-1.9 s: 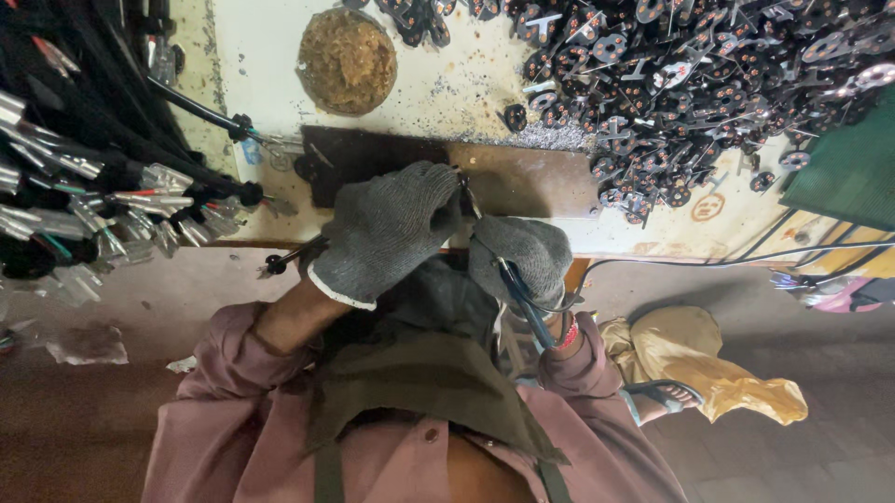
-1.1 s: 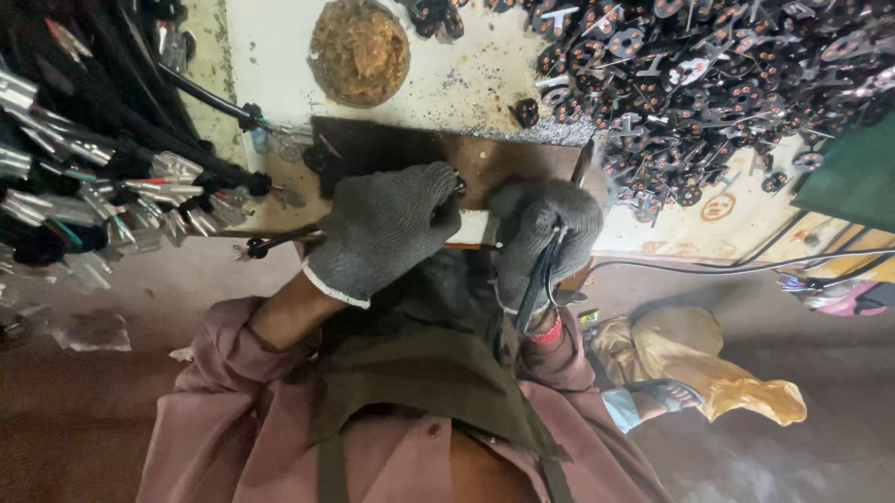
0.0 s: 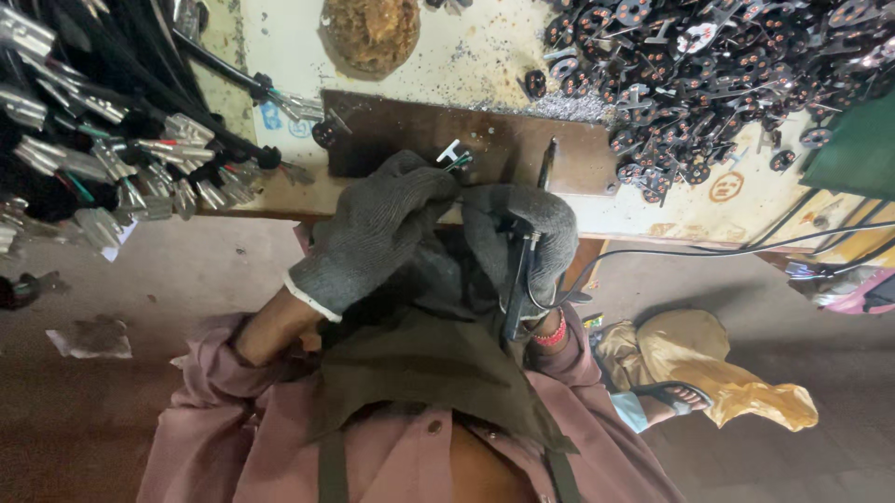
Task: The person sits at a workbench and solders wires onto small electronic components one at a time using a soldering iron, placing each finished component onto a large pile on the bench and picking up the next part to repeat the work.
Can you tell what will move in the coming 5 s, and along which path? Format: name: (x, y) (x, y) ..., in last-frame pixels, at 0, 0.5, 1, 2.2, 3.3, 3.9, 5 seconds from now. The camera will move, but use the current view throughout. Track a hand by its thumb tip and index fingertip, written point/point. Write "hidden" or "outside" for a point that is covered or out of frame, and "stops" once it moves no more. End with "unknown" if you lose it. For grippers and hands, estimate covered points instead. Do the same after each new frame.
blue-handled soldering iron: (529, 245) (548, 233) (558, 227) (514, 224) (515, 215) (519, 250) (519, 253)
black cable with colored wires: (385, 217) (394, 223) (394, 219) (383, 215) (370, 201) stops
left hand: (437, 207)/(450, 185) (450, 218)/(451, 201) (458, 213)/(457, 195) (454, 222)/(453, 199) (457, 166)/(451, 148) (458, 176)/(449, 161) (459, 169)/(449, 161)
right hand: (479, 219)/(502, 201) (482, 215)/(532, 179) (488, 204)/(536, 176) (483, 192)/(492, 167) (466, 185)/(488, 152) (490, 230)/(499, 219) (489, 229)/(502, 216)

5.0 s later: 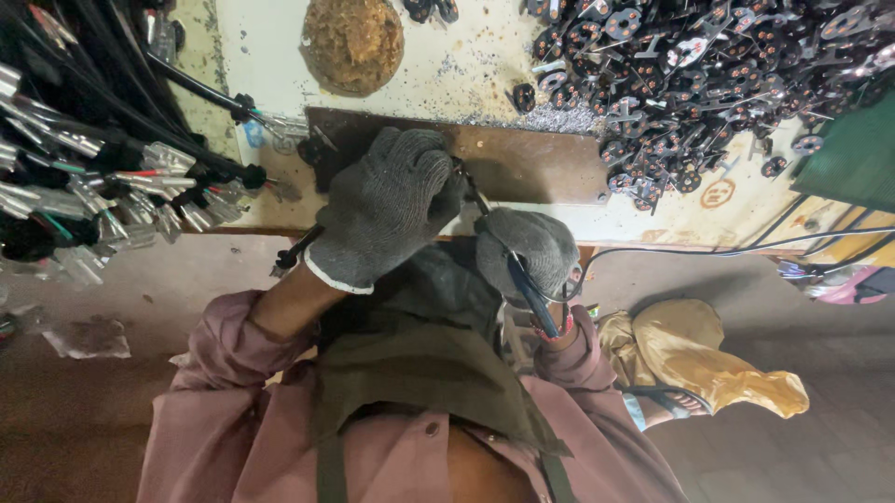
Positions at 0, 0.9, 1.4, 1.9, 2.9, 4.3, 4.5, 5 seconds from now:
blue-handled soldering iron: (512, 260) (512, 254) (510, 252) (577, 244) (537, 232) (565, 223) (562, 225) (554, 230)
black cable with colored wires: (357, 210) (357, 211) (356, 210) (356, 207) (329, 203) (432, 79) hidden hidden
small round black component: (456, 166) (455, 171) (457, 168) (456, 170) (423, 158) (641, 73) hidden hidden
small round black component: (523, 96) (523, 96) (523, 96) (523, 96) (501, 172) hidden (499, 145) (499, 145)
left hand: (449, 178)/(439, 171) (447, 194)/(441, 180) (446, 191)/(442, 173) (442, 191)/(443, 171) (413, 163)/(404, 160) (506, 162)/(518, 125) (642, 289)/(736, 239) (116, 8)/outside
right hand: (481, 235)/(494, 223) (511, 234)/(509, 222) (486, 238)/(495, 219) (558, 239)/(566, 214) (503, 189)/(516, 173) (561, 176)/(572, 170) (556, 183)/(567, 177) (537, 177)/(530, 190)

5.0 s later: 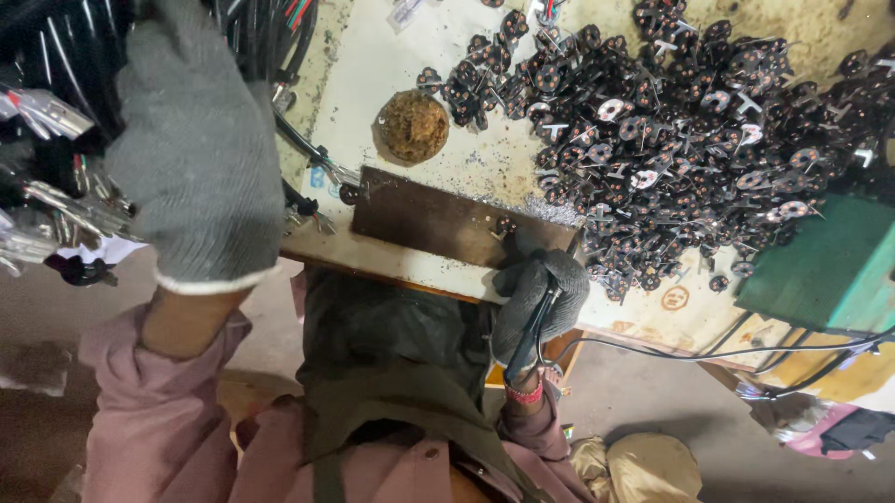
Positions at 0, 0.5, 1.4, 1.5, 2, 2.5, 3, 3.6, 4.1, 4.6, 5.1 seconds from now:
blue-handled soldering iron: (543, 307) (542, 303) (563, 341) (528, 324) (524, 313) (502, 322) (540, 316) (558, 316) (533, 295) (528, 325) (505, 330)
small round black component: (503, 228) (503, 228) (503, 228) (503, 228) (503, 228) (503, 228) (503, 228) (503, 228) (501, 235) (468, 238) (468, 238)
black cable with colored wires: hidden hidden (391, 279) (391, 273) (406, 282) (396, 279) (400, 290) (377, 253) (370, 245) (381, 261) (377, 257)
left hand: (273, 87)/(182, 6) (230, 85)/(135, 25) (440, 271)/(437, 263) (437, 266)/(434, 257) (449, 283)/(447, 257) (446, 277)/(450, 264) (452, 292)/(453, 283) (422, 236)/(416, 228) (416, 227)/(407, 216) (448, 249)/(439, 242) (453, 251)/(446, 241)
right hand: (533, 261)/(526, 272) (534, 269)/(547, 262) (523, 287)/(543, 276) (513, 280)/(532, 272) (474, 287)/(519, 271) (463, 291)/(493, 270) (484, 290)/(521, 271) (514, 260)/(552, 262) (497, 252)/(525, 243) (513, 276)/(511, 274) (482, 315)/(492, 296)

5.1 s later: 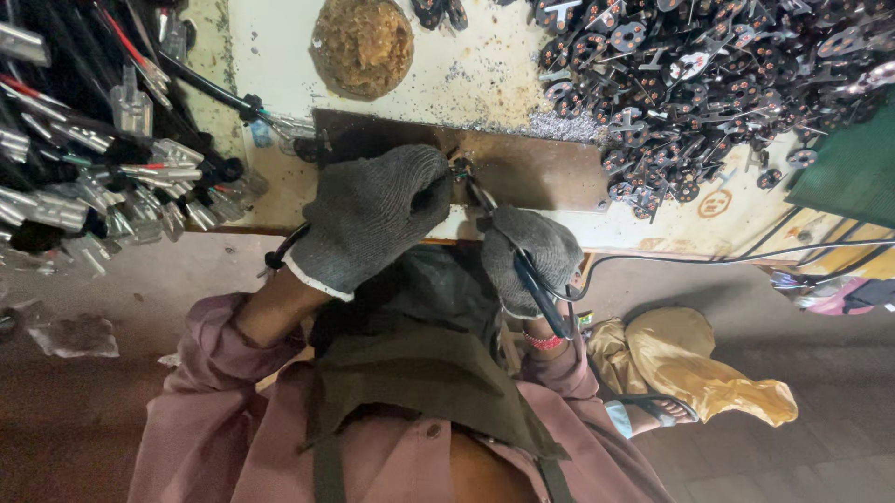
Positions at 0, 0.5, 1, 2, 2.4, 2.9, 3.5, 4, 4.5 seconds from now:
blue-handled soldering iron: (517, 257) (509, 263) (511, 256) (515, 259) (515, 258) (608, 285) (557, 239) (483, 265) (539, 250)
black cable with colored wires: (357, 210) (352, 209) (351, 209) (351, 205) (353, 203) (341, 204) (349, 204) (363, 214) (390, 221)
left hand: (445, 186)/(434, 176) (451, 185)/(443, 185) (453, 184)/(445, 179) (451, 192)/(438, 196) (452, 189)/(440, 192) (443, 188)/(446, 180) (460, 204)/(446, 203) (461, 185)/(445, 183) (454, 217)/(456, 200)
right hand: (490, 244)/(499, 222) (483, 246)/(492, 226) (483, 239)/(496, 221) (499, 224)/(507, 218) (498, 231)/(505, 225) (592, 236)/(587, 231) (533, 196)/(540, 186) (458, 239)/(469, 224) (479, 225)/(531, 206)

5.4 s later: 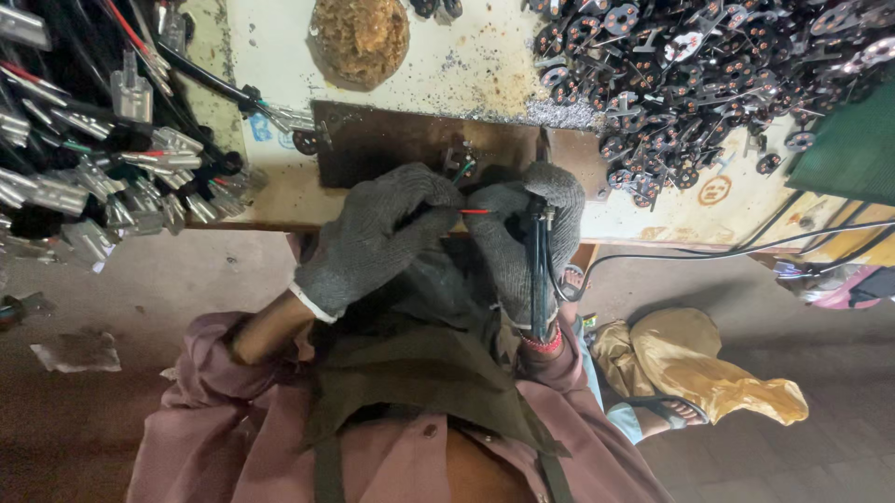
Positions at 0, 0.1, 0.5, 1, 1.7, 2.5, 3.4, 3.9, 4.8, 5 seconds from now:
blue-handled soldering iron: (540, 238) (539, 235) (532, 235) (543, 237) (530, 245) (509, 234) (518, 265) (500, 269) (509, 264) (493, 272)
small round black component: (463, 163) (468, 170) (460, 158) (469, 159) (417, 143) (465, 171) stops
black cable with colored wires: (392, 224) (399, 221) (394, 220) (403, 218) (353, 213) (395, 218) (377, 215) stops
left hand: (451, 220)/(452, 205) (451, 213)/(451, 201) (450, 204)/(443, 197) (460, 198)/(457, 188) (412, 193)/(404, 183) (454, 209)/(453, 193) (449, 185)/(439, 175) (456, 203)/(444, 188) stops
right hand: (478, 217)/(514, 192) (484, 217)/(520, 194) (472, 210)/(520, 177) (495, 207)/(542, 197) (483, 200)/(500, 181) (467, 203)/(486, 171) (502, 247)/(507, 222) (479, 255)/(492, 233) (480, 256)/(489, 235) (477, 255)/(482, 234)

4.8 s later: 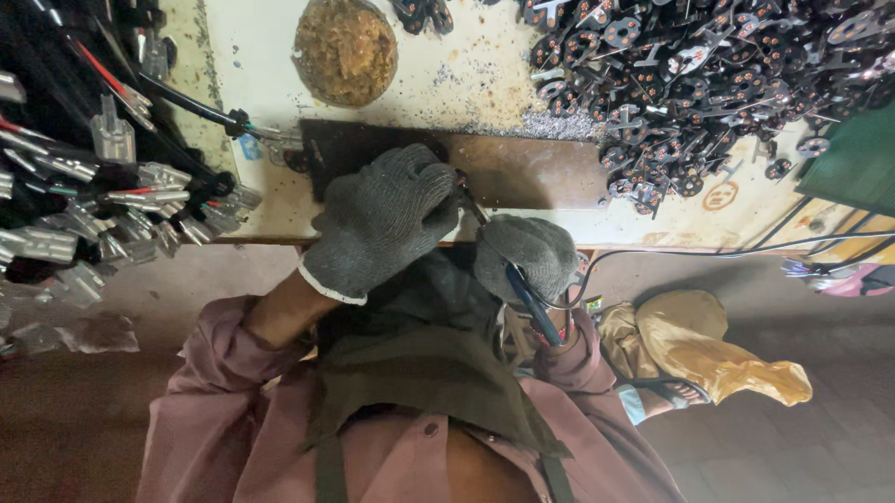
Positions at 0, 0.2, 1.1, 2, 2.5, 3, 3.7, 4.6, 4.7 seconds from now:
blue-handled soldering iron: (509, 267) (493, 274) (513, 268) (592, 197) (537, 243) (539, 292) (561, 240) (530, 238) (570, 243)
small round black component: (457, 179) (459, 181) (462, 185) (421, 162) (419, 171) (458, 176) (517, 223) hidden hidden
black cable with colored wires: (371, 221) (370, 222) (370, 220) (343, 209) (345, 206) (378, 214) (389, 225) hidden hidden
small round black component: hidden hidden hidden hidden (523, 181) (506, 165) stops
left hand: (451, 205)/(443, 187) (453, 206)/(444, 192) (452, 210)/(442, 193) (407, 171)/(398, 171) (405, 174)/(401, 172) (445, 188)/(441, 181) (437, 215)/(437, 183) (241, 223)/(207, 173) (315, 261)/(314, 215)
right hand: (480, 258)/(489, 239) (478, 256)/(482, 237) (482, 239)/(493, 232) (561, 138)/(572, 127) (512, 208)/(514, 195) (519, 221)/(530, 193) (555, 199)/(559, 188) (532, 199)/(527, 171) (558, 218)/(548, 178)

